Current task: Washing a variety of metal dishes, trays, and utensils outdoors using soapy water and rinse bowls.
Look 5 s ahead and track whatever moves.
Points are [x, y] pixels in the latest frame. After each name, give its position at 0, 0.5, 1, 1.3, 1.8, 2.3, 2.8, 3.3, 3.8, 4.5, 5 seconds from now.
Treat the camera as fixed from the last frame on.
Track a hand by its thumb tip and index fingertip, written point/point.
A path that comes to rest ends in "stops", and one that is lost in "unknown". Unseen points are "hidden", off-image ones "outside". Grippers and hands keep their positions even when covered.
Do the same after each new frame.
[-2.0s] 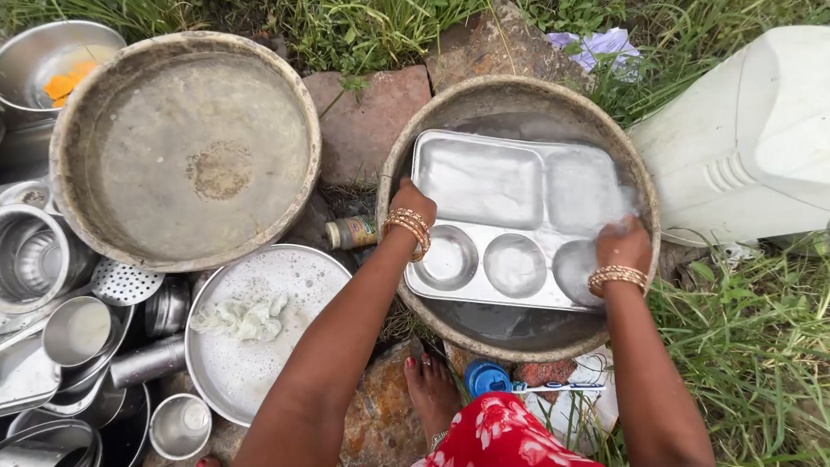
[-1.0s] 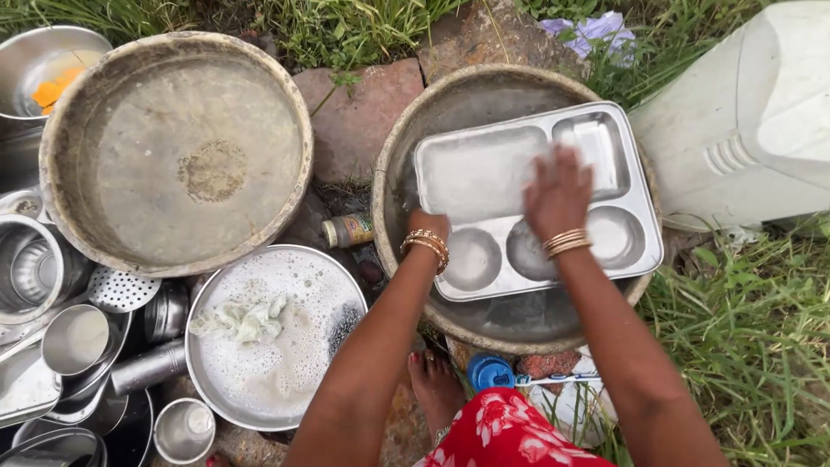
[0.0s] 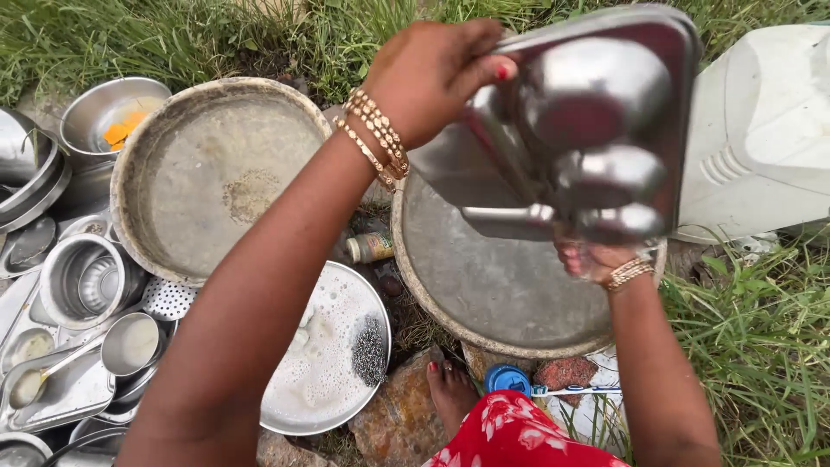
rectangular steel compartment tray: [558, 130] [431, 129] [569, 131] [620, 249] [578, 235] [537, 149] [525, 101] [375, 159] [321, 170] [167, 189] [73, 194]
left hand: [512, 68]/[500, 44] [349, 98]/[340, 120] [396, 152]/[417, 149] [492, 222]/[483, 225] [479, 234]/[465, 223] [466, 138]/[461, 116] [373, 155]/[348, 127] [304, 231]/[283, 221] [273, 241]/[268, 244] outside outside
right hand: [568, 210]/[563, 241] [556, 124]/[527, 128] [761, 117]/[714, 120] [814, 206]/[766, 216] [660, 250]/[669, 246] [574, 206]/[577, 204] [610, 142]/[627, 107] [442, 133]/[442, 106] [365, 135]/[372, 116] [296, 196]/[296, 196] [344, 191]/[338, 198]

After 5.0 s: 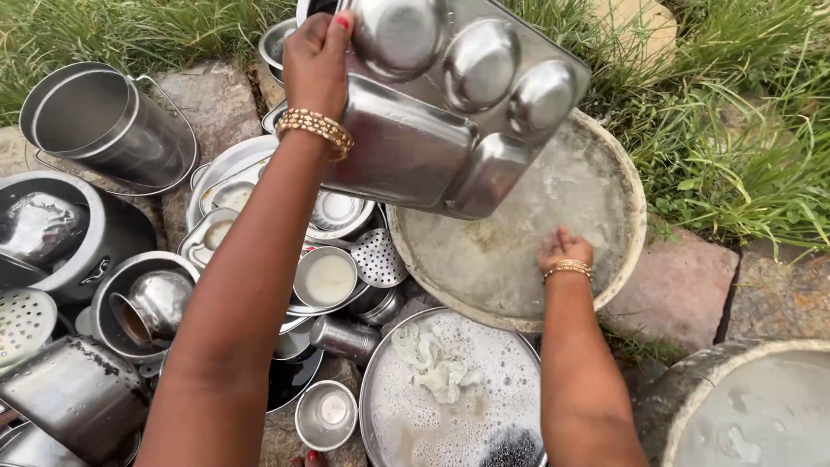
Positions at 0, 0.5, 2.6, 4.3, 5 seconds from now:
rectangular steel compartment tray: [447, 104] [442, 121] hidden hidden hidden
left hand: [345, 13]/[349, 44] [329, 86]/[341, 101] unknown
right hand: [574, 230]/[566, 233] [534, 76]/[516, 71] unknown

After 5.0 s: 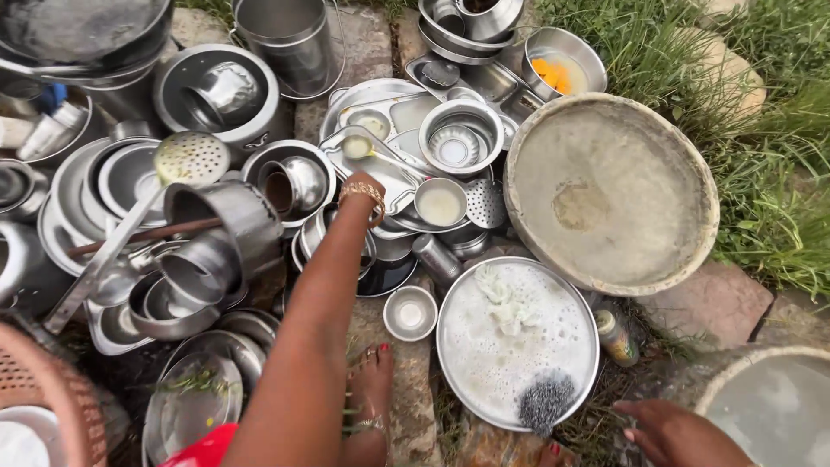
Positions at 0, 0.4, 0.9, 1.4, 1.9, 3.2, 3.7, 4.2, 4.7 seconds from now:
small rectangular steel tray: [376, 169] [374, 167] [356, 155] [467, 299] [459, 278] [517, 344] [558, 338] [504, 315] [512, 331]
soapy white dishcloth: [504, 302] [504, 302] [504, 302] [504, 302] [520, 332] [534, 346] [521, 323] [487, 297] [542, 328]
left hand: [378, 192]/[369, 194] [359, 191]/[340, 189] [336, 147]/[332, 143] [428, 279]/[431, 262] [419, 264]/[421, 255] [475, 289]/[487, 294] [521, 349]/[515, 319] [448, 284]/[452, 279] [468, 301]/[471, 297]
right hand: [630, 436]/[617, 404] [624, 454]/[609, 428] [612, 451]/[599, 422] [517, 383]/[523, 358] [531, 350]/[535, 337] [517, 358]/[527, 354] [532, 324]/[527, 321] [487, 326]/[490, 300] [532, 347]/[540, 325]

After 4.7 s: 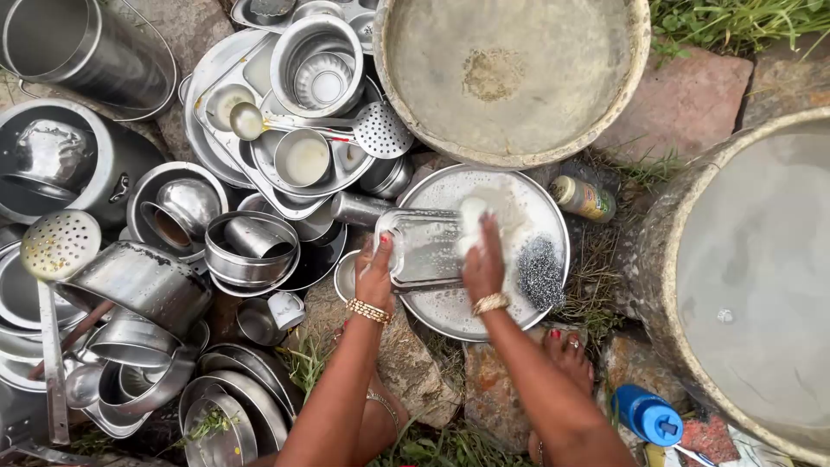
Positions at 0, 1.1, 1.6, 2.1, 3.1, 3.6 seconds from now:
small rectangular steel tray: [431, 248] [487, 198] [703, 295] [725, 316] [777, 260] [607, 93]
soapy white dishcloth: [472, 223] [456, 275] stops
left hand: [385, 237]/[392, 228] [492, 236]/[485, 216] [698, 291]/[721, 285] [741, 309]/[742, 298] [829, 244]/[810, 246] [531, 93]/[507, 70]
right hand: [474, 245]/[475, 218] [578, 215]/[546, 217] [807, 325]/[810, 317] outside [814, 318]/outside [679, 65]/[706, 23]

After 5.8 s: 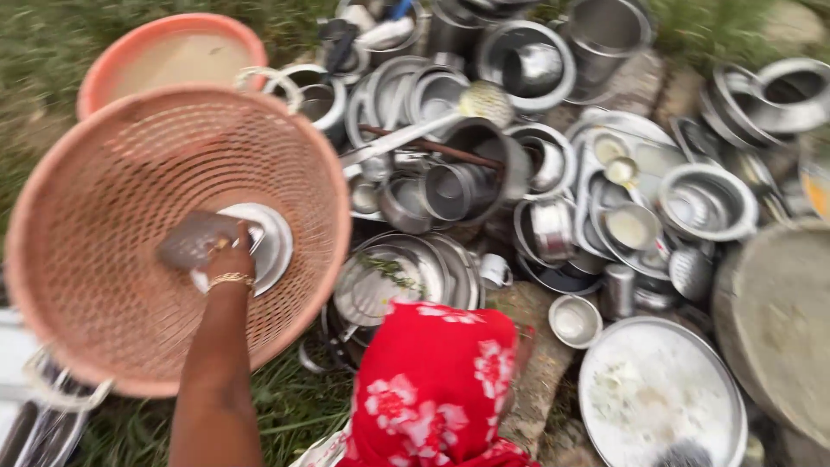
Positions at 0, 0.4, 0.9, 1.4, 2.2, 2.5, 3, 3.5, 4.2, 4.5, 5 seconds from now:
round divided steel plate: [635, 233] [635, 233] [635, 233] [643, 224] [756, 212] [709, 319] [658, 369] [648, 383] [674, 387] [676, 385] [665, 389]
soapy white dishcloth: [617, 387] [617, 387] [617, 387] [617, 387] [617, 387] [623, 392] [670, 374] [680, 381] [679, 320] [733, 364] [701, 414]
left hand: [250, 254]/[239, 221] [399, 130]/[396, 104] [572, 188]/[566, 187] [588, 207]/[567, 202] [653, 163]/[659, 138] [634, 271]/[635, 248] [591, 325]/[589, 307] [586, 341]/[597, 314] [606, 349]/[615, 339] [600, 350]/[614, 335] [597, 343]/[616, 324]
right hand: [788, 448]/[789, 436] outside/[718, 462] [684, 407]/[678, 402] [677, 397]/[672, 392] [644, 407]/[655, 394] [625, 404]/[643, 395] [646, 373]/[674, 368] [657, 380]/[674, 367] [678, 320]/[677, 320] [726, 347]/[708, 351] [717, 397]/[693, 390]

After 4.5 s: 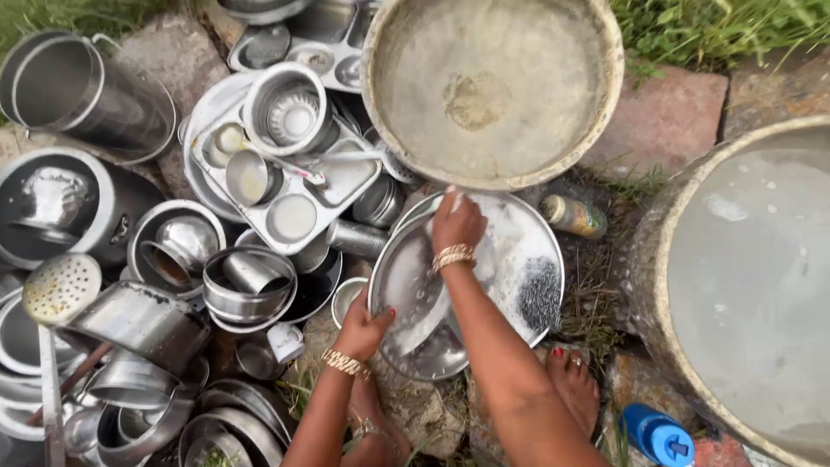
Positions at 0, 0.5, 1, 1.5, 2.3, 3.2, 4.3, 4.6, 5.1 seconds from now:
round divided steel plate: [428, 296] [432, 302] [438, 288] [420, 340] [420, 286] [420, 287] [414, 287] [404, 288] [427, 286]
soapy white dishcloth: [456, 202] [497, 240] [433, 239] [408, 251] [387, 249] [461, 266] [369, 293] [455, 244] [425, 207]
left hand: [394, 308]/[392, 280] [390, 301]/[387, 268] [389, 300]/[381, 267] [386, 295]/[385, 277] [378, 291]/[366, 257] [384, 273]/[372, 240] [348, 264]/[358, 261] [348, 266]/[353, 277] [386, 281]/[383, 282]
right hand: [443, 196]/[443, 208] [489, 217]/[480, 226] [430, 241]/[428, 236] [417, 260]/[416, 243] [381, 285]/[377, 255] [444, 292]/[457, 261] [371, 309]/[363, 272] [450, 244]/[453, 221] [424, 216]/[427, 203]

